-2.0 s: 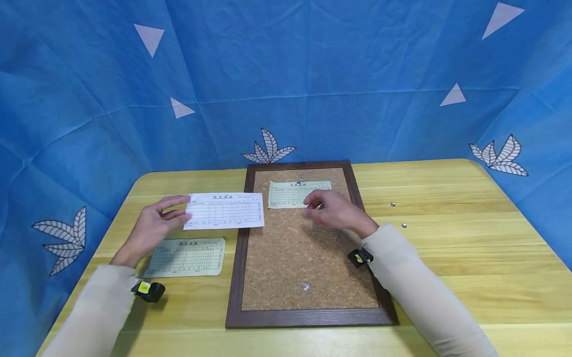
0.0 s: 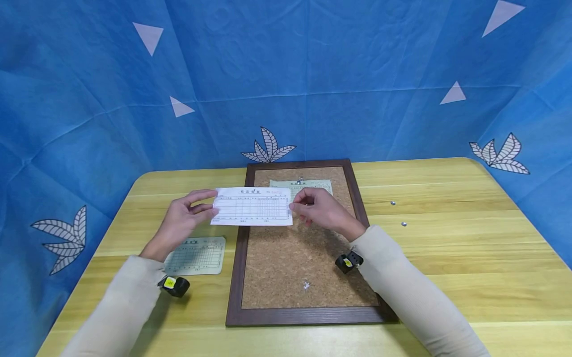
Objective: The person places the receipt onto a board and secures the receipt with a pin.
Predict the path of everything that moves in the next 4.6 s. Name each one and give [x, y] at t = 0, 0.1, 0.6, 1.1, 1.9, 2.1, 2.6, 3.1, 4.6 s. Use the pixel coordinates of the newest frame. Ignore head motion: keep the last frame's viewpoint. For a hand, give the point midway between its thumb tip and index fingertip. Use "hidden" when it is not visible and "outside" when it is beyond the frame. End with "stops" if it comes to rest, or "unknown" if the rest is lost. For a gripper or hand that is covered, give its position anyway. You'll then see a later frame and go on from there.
white paper receipt: [252, 206] [254, 206] [260, 205] [266, 203] [278, 205] [280, 205] [286, 206] [290, 208] [299, 208]
left hand: [220, 201] [222, 201] [227, 200] [233, 198] [246, 202] [248, 202] [255, 203] [260, 206] [270, 206]
right hand: [293, 207] [293, 207] [297, 206] [300, 205] [312, 206] [314, 206] [321, 208] [325, 209] [332, 208]

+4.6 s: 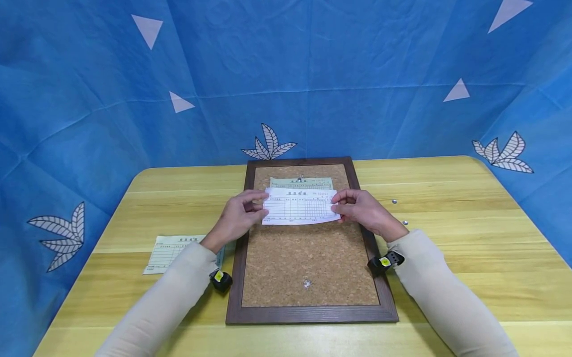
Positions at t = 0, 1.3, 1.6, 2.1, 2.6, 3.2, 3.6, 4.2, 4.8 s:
white paper receipt: [300, 206] [303, 213] [304, 214] [302, 216] [301, 217] [303, 219] stops
left hand: [271, 204] [275, 211] [275, 211] [273, 213] [270, 213] [272, 215] [273, 218] stops

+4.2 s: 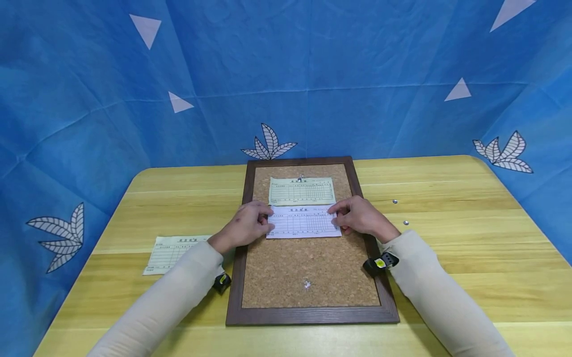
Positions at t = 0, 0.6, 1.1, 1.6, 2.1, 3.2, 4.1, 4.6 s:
right hand: [332, 217] [333, 218] [334, 217] [334, 216] [339, 212] [361, 202] [380, 197] [387, 196]

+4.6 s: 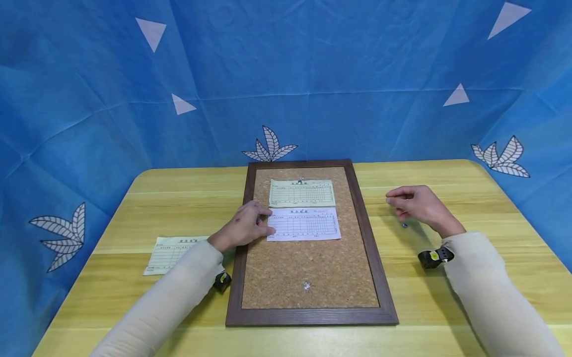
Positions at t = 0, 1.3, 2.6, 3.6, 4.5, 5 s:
silver thumbtack: hidden [393, 204] [388, 201] [370, 196] [360, 199] [353, 197]
right hand: [386, 199] [394, 202] [387, 199] [370, 196] [361, 197] [355, 196]

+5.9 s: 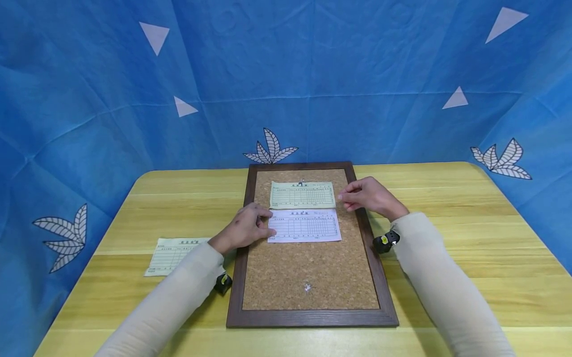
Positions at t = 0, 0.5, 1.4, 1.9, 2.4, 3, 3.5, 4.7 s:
silver thumbtack: [340, 198] [335, 198] [323, 196] [316, 198] [308, 200] [303, 203] [302, 207] [301, 211]
right hand: [341, 197] [336, 197] [325, 195] [318, 197] [309, 200] [306, 201] [304, 204] [302, 209]

